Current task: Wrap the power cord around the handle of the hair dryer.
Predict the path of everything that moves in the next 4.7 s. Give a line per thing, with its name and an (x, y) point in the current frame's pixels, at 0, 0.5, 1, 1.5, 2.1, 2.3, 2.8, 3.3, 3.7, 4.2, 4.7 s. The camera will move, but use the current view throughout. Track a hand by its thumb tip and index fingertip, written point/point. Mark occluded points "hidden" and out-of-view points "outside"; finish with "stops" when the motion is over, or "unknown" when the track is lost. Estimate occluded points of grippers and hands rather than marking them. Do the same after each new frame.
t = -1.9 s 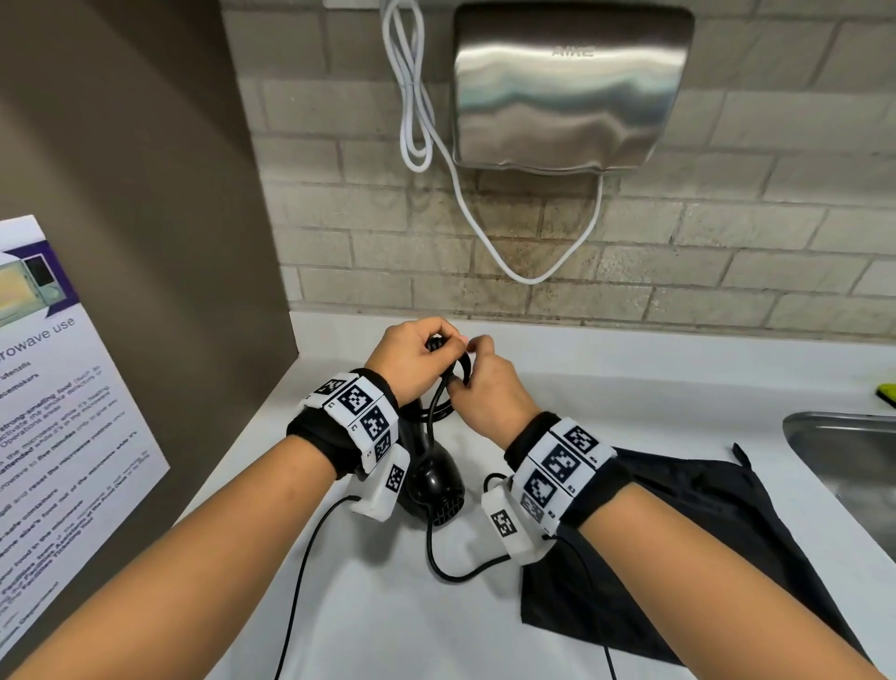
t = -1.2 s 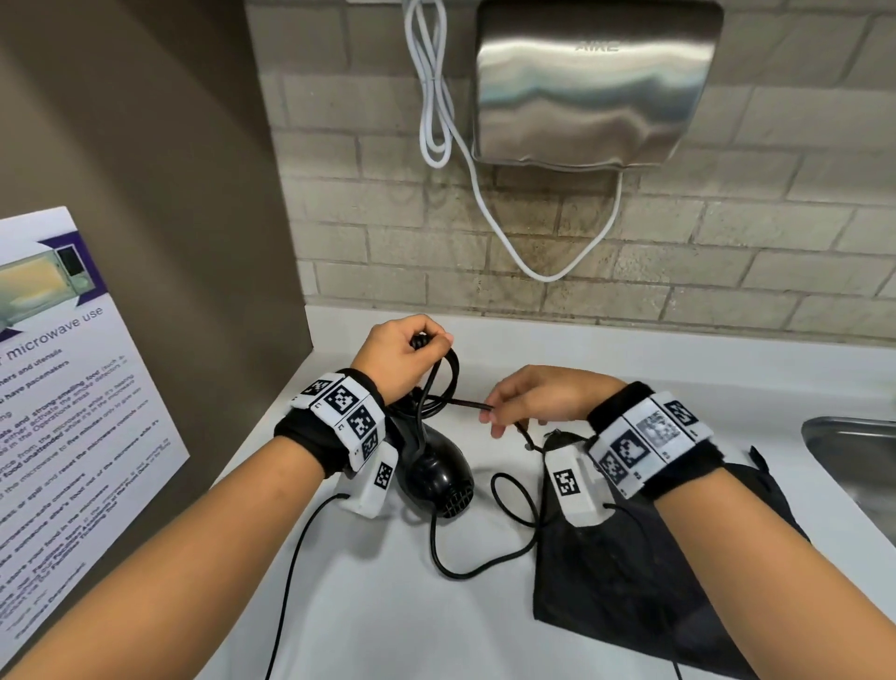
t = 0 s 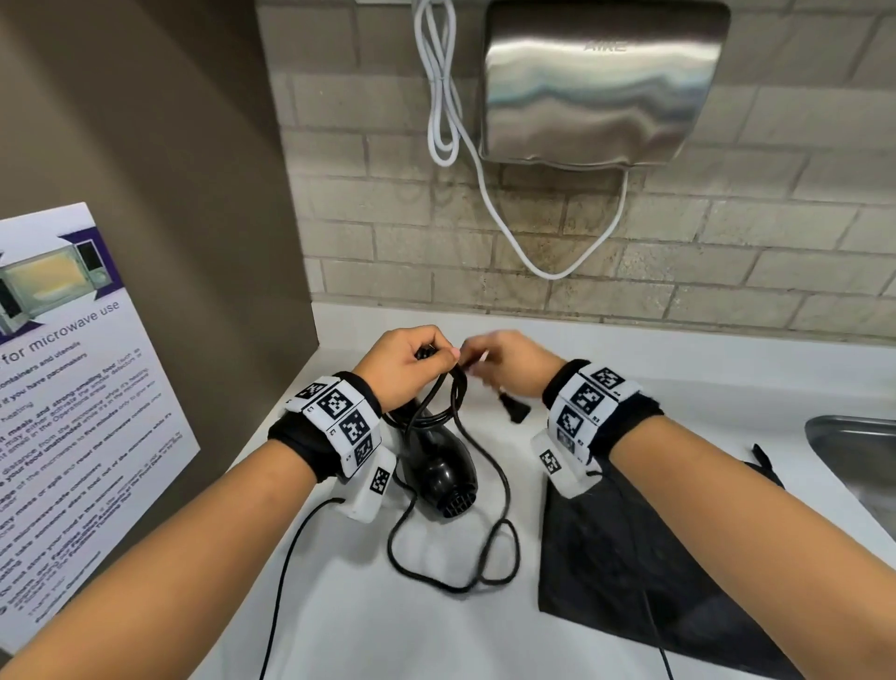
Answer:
left hand: (454, 350)/(455, 361) (430, 343)/(431, 357) (447, 333)/(447, 346) (442, 341)/(440, 355) (446, 336)/(449, 347) (453, 334)/(455, 345) (458, 331)/(463, 346) (454, 345)/(457, 359) (431, 341)/(433, 355) (442, 339)/(442, 357) (452, 349)/(442, 369)
right hand: (472, 366)/(458, 370) (545, 316)/(526, 275) (448, 397)/(431, 399) (563, 310)/(556, 308) (490, 367)/(461, 333) (459, 389)/(432, 366) (453, 404)/(431, 385) (527, 321)/(530, 313) (531, 355)/(524, 343) (460, 378)/(445, 383) (577, 341)/(563, 336)

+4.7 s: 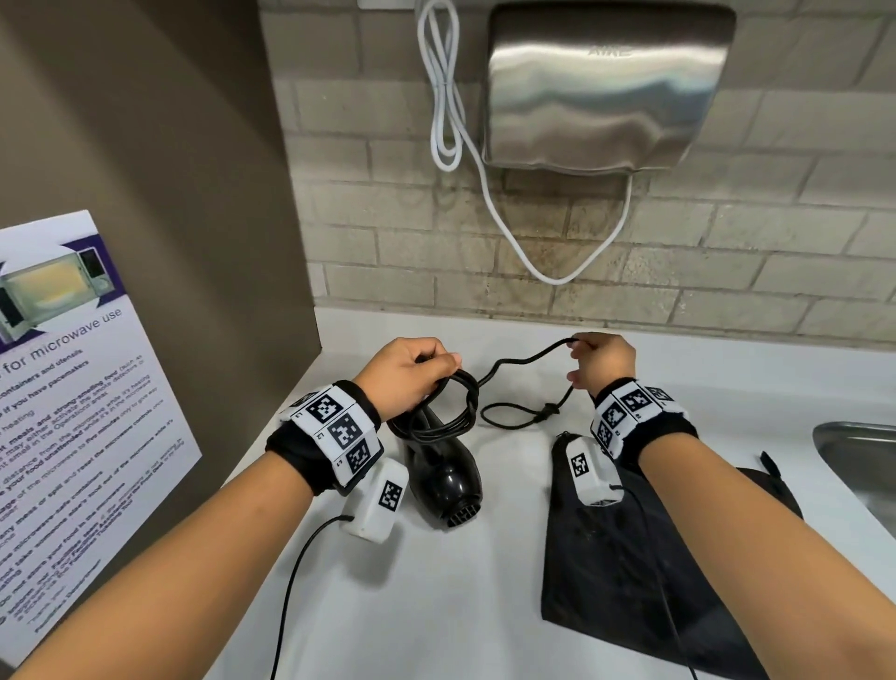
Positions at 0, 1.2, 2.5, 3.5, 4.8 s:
left hand: (455, 357)/(444, 377) (466, 363)/(461, 363) (456, 324)/(473, 323) (474, 343)/(478, 338) (515, 381)/(527, 371)
right hand: (581, 347)/(566, 342) (514, 335)/(500, 338) (501, 324)/(500, 359) (538, 421)/(540, 431) (516, 329)/(504, 382)

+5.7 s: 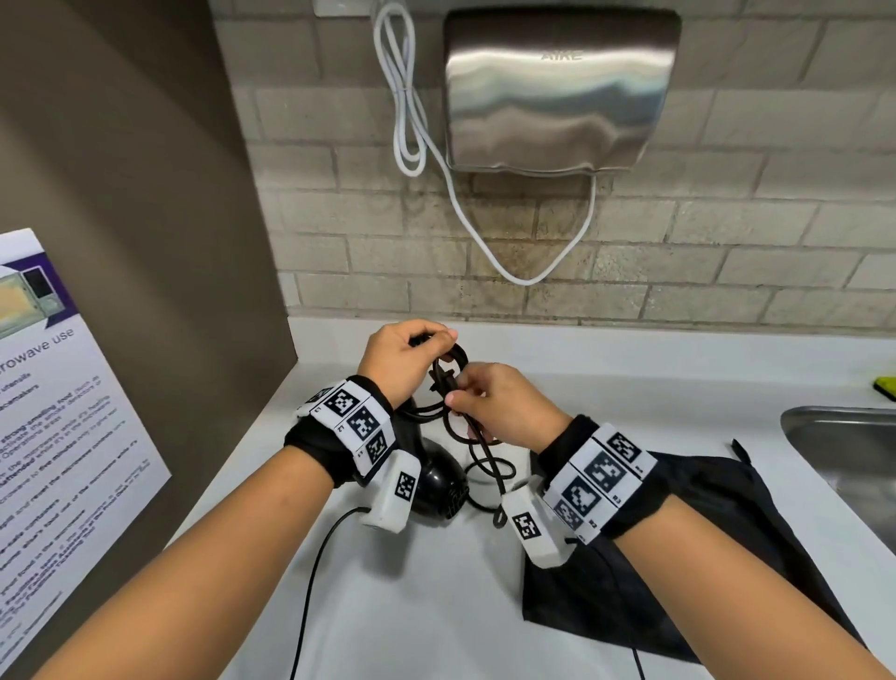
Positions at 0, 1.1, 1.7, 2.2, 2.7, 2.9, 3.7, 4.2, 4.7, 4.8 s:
black hair dryer with power cord: (428, 467) (412, 465) (412, 466) (415, 466) (407, 474) (410, 474) (404, 477) stops
left hand: (452, 330)/(456, 332) (430, 360)/(438, 361) (413, 357)/(421, 358) (410, 352)/(421, 356) (400, 339)/(410, 348) (414, 336)/(423, 345) (415, 355)/(425, 361) (404, 356)/(414, 361) (413, 355)/(425, 361) (420, 360)/(433, 368)
right hand: (445, 391)/(459, 397) (540, 314)/(531, 307) (506, 363)/(494, 332) (426, 396)/(417, 402) (524, 334)/(505, 324) (465, 383)/(428, 369) (450, 291)/(456, 298) (498, 343)/(502, 355) (411, 388)/(404, 390) (414, 377)/(409, 392)

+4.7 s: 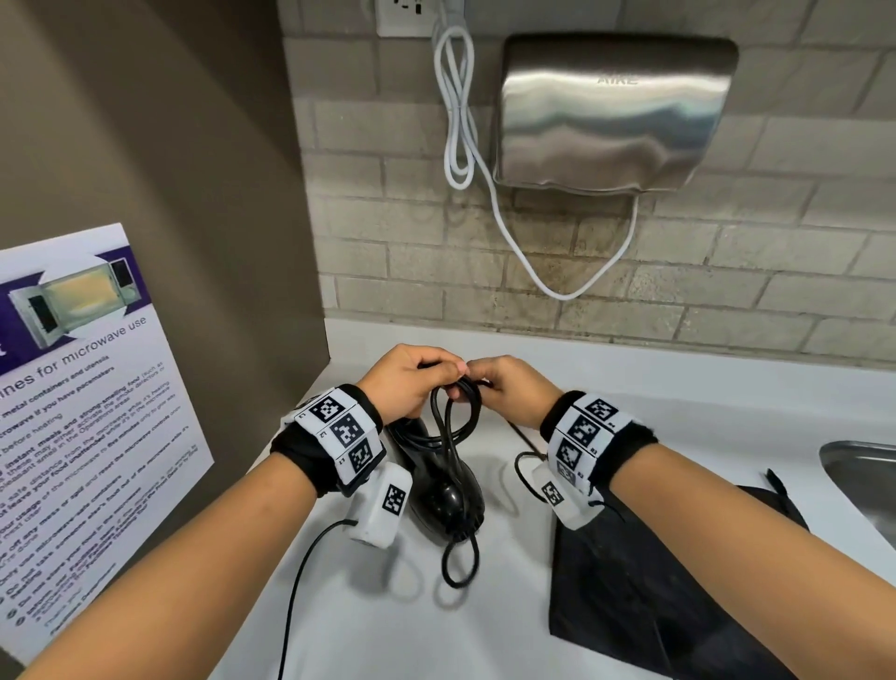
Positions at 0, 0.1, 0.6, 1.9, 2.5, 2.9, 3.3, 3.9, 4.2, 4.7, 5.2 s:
left hand: (455, 362)/(467, 368) (463, 368)/(475, 376) (465, 374)/(477, 384) (451, 343)/(454, 350) (475, 352)/(480, 354) (477, 355)/(484, 361) (463, 348)/(470, 361) (462, 345)/(469, 367) (457, 359)/(460, 365) (471, 369)/(468, 364) (484, 379)/(481, 376)
right hand: (450, 394)/(443, 396) (454, 384)/(450, 397) (539, 305)/(533, 307) (476, 368)/(476, 379) (458, 379)/(495, 357) (457, 392)/(459, 400) (467, 418)/(450, 390) (523, 349)/(515, 366) (555, 412)/(554, 403) (467, 418)/(454, 425) (504, 354)/(494, 360)

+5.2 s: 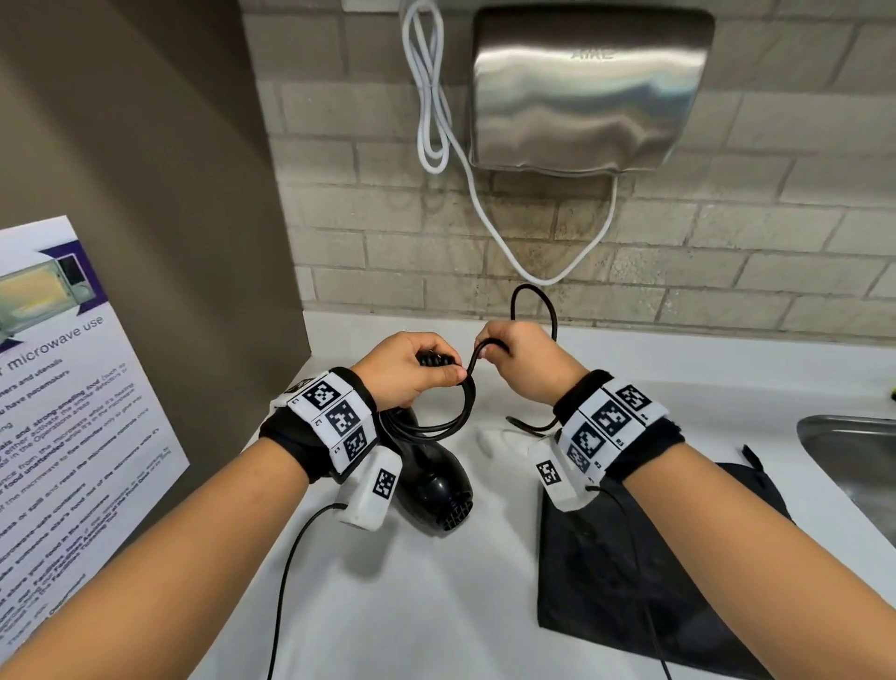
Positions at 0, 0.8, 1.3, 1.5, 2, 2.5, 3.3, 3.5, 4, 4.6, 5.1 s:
left hand: (463, 369)/(459, 366) (465, 350)/(470, 351) (431, 323)/(438, 320) (433, 324)/(443, 323) (432, 317)/(446, 325) (441, 335)/(438, 329) (421, 324)/(425, 328) (424, 329)/(428, 333) (438, 335)/(442, 337) (443, 340)/(446, 336) (437, 329)/(443, 331)
right hand: (483, 342)/(474, 349) (485, 326)/(479, 330) (454, 394)/(459, 397) (440, 396)/(448, 396) (459, 394)/(460, 331) (494, 403)/(492, 382) (534, 431)/(534, 447) (572, 415)/(556, 419) (584, 430)/(569, 407) (569, 376)/(555, 373) (462, 378)/(466, 371)

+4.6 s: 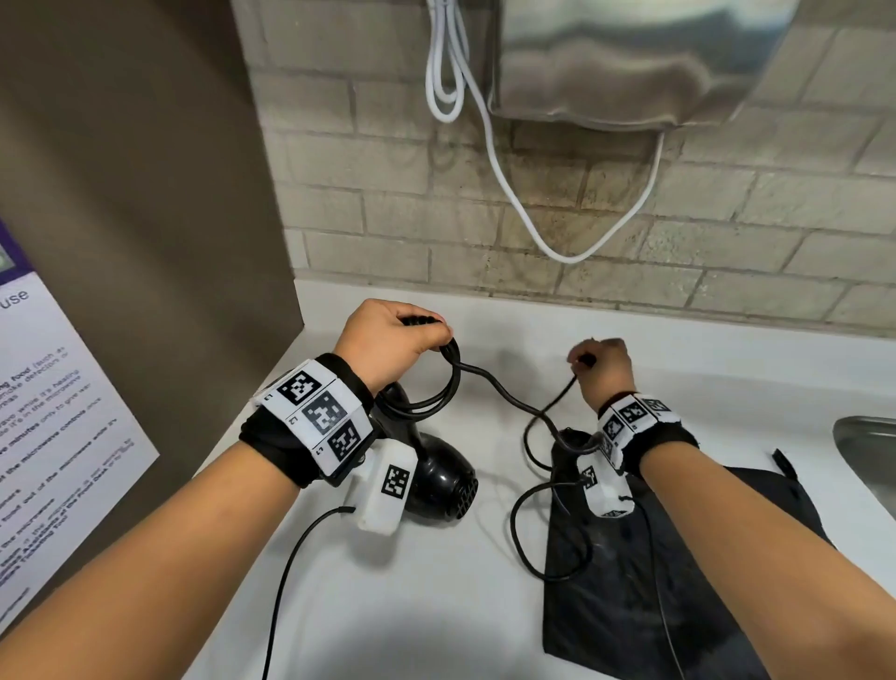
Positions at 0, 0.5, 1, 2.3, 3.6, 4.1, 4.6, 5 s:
black hair dryer with power cord: (427, 464) (434, 471) (436, 476) (422, 474) (414, 490) (416, 502) (420, 504) (433, 508)
left hand: (449, 328)/(452, 323) (443, 315)/(449, 319) (447, 314)/(453, 319) (441, 354)/(449, 343) (432, 347)/(442, 349) (434, 350)/(441, 349) (434, 340)/(442, 344) (464, 348)/(472, 347)
right hand: (588, 366)/(572, 362) (470, 376)/(476, 370) (441, 398)/(440, 365) (594, 324)/(591, 316) (555, 308)/(540, 307) (515, 339)/(510, 336) (454, 361)/(457, 366) (446, 368)/(474, 346)

